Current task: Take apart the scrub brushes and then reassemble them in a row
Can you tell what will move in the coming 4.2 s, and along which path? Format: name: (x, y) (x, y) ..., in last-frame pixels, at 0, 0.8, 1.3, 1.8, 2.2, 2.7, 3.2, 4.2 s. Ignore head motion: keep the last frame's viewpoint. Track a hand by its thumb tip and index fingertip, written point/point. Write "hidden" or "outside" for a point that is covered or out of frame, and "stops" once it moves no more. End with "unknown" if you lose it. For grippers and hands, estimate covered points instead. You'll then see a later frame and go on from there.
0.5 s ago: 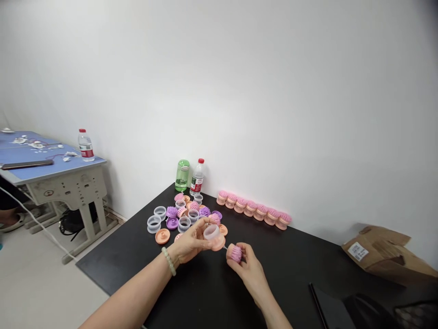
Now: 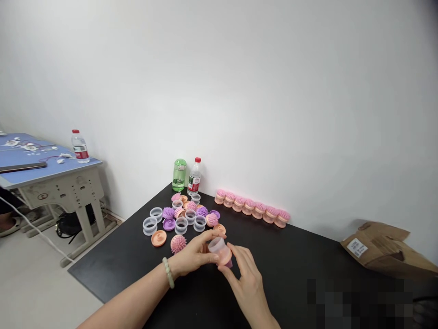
clear plastic brush body: (218, 248) (208, 237) (205, 252) (185, 234) stops
peach round brush cap: (224, 256) (241, 249) (231, 266) (209, 254) (208, 250) (207, 245) stops
pink bristle brush head: (283, 216) (283, 216) (283, 216) (283, 216) (283, 216) (283, 213) (282, 222) (235, 258)
clear plastic brush body: (281, 220) (281, 220) (281, 220) (281, 220) (281, 220) (280, 219) (279, 226) (225, 257)
peach round brush cap: (280, 224) (280, 224) (280, 224) (280, 224) (280, 224) (279, 222) (277, 229) (218, 258)
left hand: (224, 259)/(226, 237) (212, 239)/(210, 232) (199, 258)/(213, 244) (208, 257)/(210, 252) (213, 272)/(219, 257) (234, 276)/(231, 277) (231, 270)/(228, 270) (225, 265)/(220, 256)
right hand: (221, 264)/(226, 245) (237, 251)/(244, 243) (232, 275)/(230, 267) (220, 270)/(215, 251) (233, 257)/(229, 243) (277, 216)/(283, 211) (278, 221)/(284, 218) (222, 267)/(227, 255)

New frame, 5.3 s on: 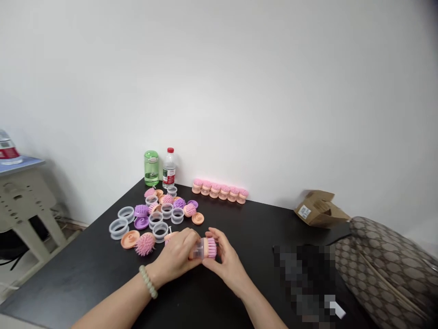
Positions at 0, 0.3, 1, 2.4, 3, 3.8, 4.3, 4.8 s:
pink bristle brush head: (210, 248) (209, 249) (212, 254) (226, 239) stops
clear plastic brush body: (199, 249) (197, 249) (197, 256) (216, 254) (212, 254) (207, 255) (210, 255) (212, 253)
peach round brush cap: hidden hidden (190, 256) (215, 252) (212, 255) (207, 257) (209, 257) (212, 256)
black smartphone: (301, 285) (301, 285) (301, 285) (298, 277) (293, 270) (302, 281) (309, 289) (292, 271)
left hand: (202, 254)/(199, 248) (201, 254)/(199, 248) (204, 268)/(196, 250) (196, 266)/(208, 255) (200, 259)/(208, 244) stops
right hand: (203, 260)/(207, 234) (204, 261)/(206, 235) (205, 267)/(207, 245) (285, 286)/(311, 269) (293, 282)/(309, 264) unknown

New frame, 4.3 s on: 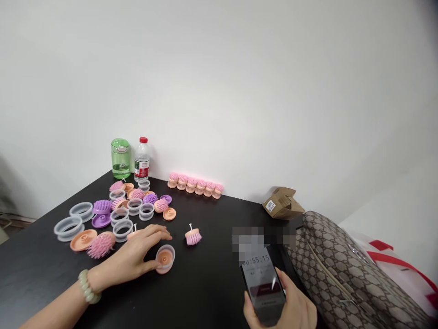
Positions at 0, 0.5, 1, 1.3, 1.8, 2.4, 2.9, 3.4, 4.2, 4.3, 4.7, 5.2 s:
pink bristle brush head: (193, 237) (193, 237) (193, 237) (193, 237) (193, 237) (193, 237) (193, 237) (193, 237) (191, 238) (191, 238) (190, 238) (163, 220)
clear plastic brush body: (165, 258) (166, 256) (165, 255) (165, 253) (155, 233) (164, 249) (164, 254) (164, 251) (154, 258) (153, 257) (151, 250) (150, 242)
peach round brush cap: (164, 260) (164, 258) (164, 257) (163, 254) (166, 234) (176, 249) (175, 259) (178, 252) (174, 254) (172, 251) (170, 211) (170, 211)
black smartphone: (261, 279) (253, 260) (249, 261) stops
left hand: (162, 258)/(173, 240) (163, 258)/(171, 241) (163, 264)/(172, 248) (164, 258)/(170, 248) (157, 239)/(162, 223) (167, 270)/(169, 239) (166, 268)/(164, 249) (167, 265)/(166, 246) (152, 267)/(168, 245) (147, 265)/(163, 248) (154, 276)/(168, 248) (146, 257)/(158, 229)
right hand: (252, 284)/(276, 266) (251, 269)/(266, 255) (237, 285)/(247, 264) (195, 287)/(193, 268) (196, 231)/(201, 219) (170, 253)/(172, 236) (163, 277)/(176, 243) (171, 261)/(176, 237) (171, 259)/(171, 251) (170, 257)/(169, 248) (181, 255)/(190, 225) (163, 236)/(164, 208)

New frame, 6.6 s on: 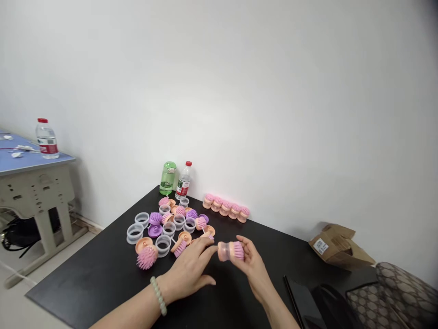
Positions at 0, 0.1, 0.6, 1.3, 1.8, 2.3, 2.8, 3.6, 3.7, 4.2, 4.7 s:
pink bristle brush head: (236, 250) (229, 259) (230, 273) (240, 265) (236, 267) (235, 266) (235, 267) (241, 274) (245, 270) (227, 267) (221, 269)
clear plastic brush body: (226, 251) (218, 261) (219, 272) (232, 262) (227, 265) (225, 265) (224, 268) (224, 266) (224, 262) (220, 253) (224, 263)
peach round brush cap: (221, 251) (212, 262) hidden hidden hidden hidden hidden hidden hidden (227, 260) (232, 265)
left hand: (213, 285)/(220, 251) (216, 285)/(219, 252) (217, 274)/(220, 267) (222, 259)/(231, 257) (218, 266)/(227, 260) (221, 269)/(224, 261) (221, 272)/(225, 261) (222, 274)/(226, 258) (218, 270)/(225, 254) (225, 257)/(222, 241) (227, 280)/(227, 258)
right hand: (231, 251)/(236, 237) (224, 262)/(228, 242) (217, 272)/(217, 262) (233, 263)/(229, 257) (228, 274)/(230, 253) (229, 274)/(232, 248) (228, 271)/(229, 255) (229, 277)/(230, 257) (232, 271)/(233, 255) (226, 271)/(230, 253) (230, 270)/(228, 252)

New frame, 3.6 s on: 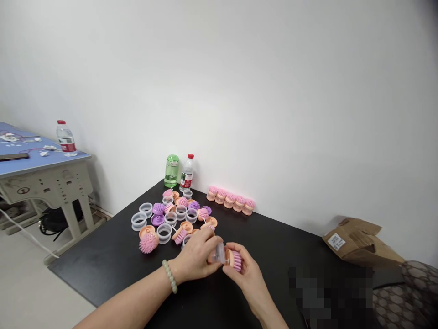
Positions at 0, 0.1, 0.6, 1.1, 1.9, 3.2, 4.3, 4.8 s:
clear plastic brush body: (187, 241) (187, 241) hidden hidden hidden (197, 246) (193, 244) (193, 244)
pink bristle brush head: (235, 260) (239, 257) (224, 255) (217, 256) (203, 257) (205, 232) stops
clear plastic brush body: (218, 252) (218, 248) (212, 239) (218, 249) (215, 244) hidden (191, 228) (191, 228)
peach round brush cap: hidden hidden (220, 246) (226, 252) (239, 249) (219, 241) (213, 237) (213, 237)
left hand: (218, 261)/(222, 246) (215, 257)/(221, 242) (220, 244)/(218, 230) (221, 265)/(222, 245) (218, 235)/(213, 243) (194, 255)/(205, 239) (225, 278)/(225, 270) (228, 260)/(230, 260)
right hand: (224, 263)/(227, 245) (228, 258)/(230, 244) (224, 259)/(229, 242) (226, 257)/(226, 240) (234, 253)/(238, 242) (228, 256)/(224, 241) (249, 215)/(254, 212) (249, 203)/(254, 201)

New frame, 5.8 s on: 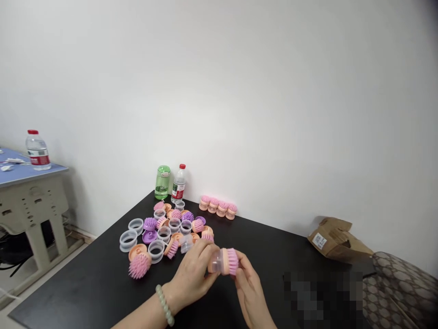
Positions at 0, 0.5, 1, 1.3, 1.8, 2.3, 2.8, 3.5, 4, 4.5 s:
pink bristle brush head: (230, 261) (240, 266) (235, 268) (233, 264) (234, 270) (238, 269) (220, 273) (207, 279) stops
clear plastic brush body: (218, 261) (229, 270) (224, 267) (222, 264) (223, 268) (217, 263) (208, 247) (218, 266) (217, 264) hidden
peach round brush cap: (211, 262) (219, 272) (214, 264) (212, 262) (213, 265) (208, 256) (215, 256) (227, 269) stops
left hand: (215, 266)/(223, 254) (233, 289)/(227, 261) (226, 276)/(221, 255) (223, 272)/(220, 255) (221, 274)/(221, 256) (217, 257)/(214, 257) (216, 255)/(212, 237) (223, 282)/(216, 258) (223, 271)/(212, 258) unknown
right hand: (236, 266)/(228, 252) (233, 268)/(227, 262) (235, 266)/(226, 258) (233, 269)/(229, 250) (230, 272)/(223, 258) (226, 273)/(228, 257) (221, 282)/(219, 261) (223, 274)/(223, 259) (222, 277)/(223, 260) (227, 276)/(226, 259)

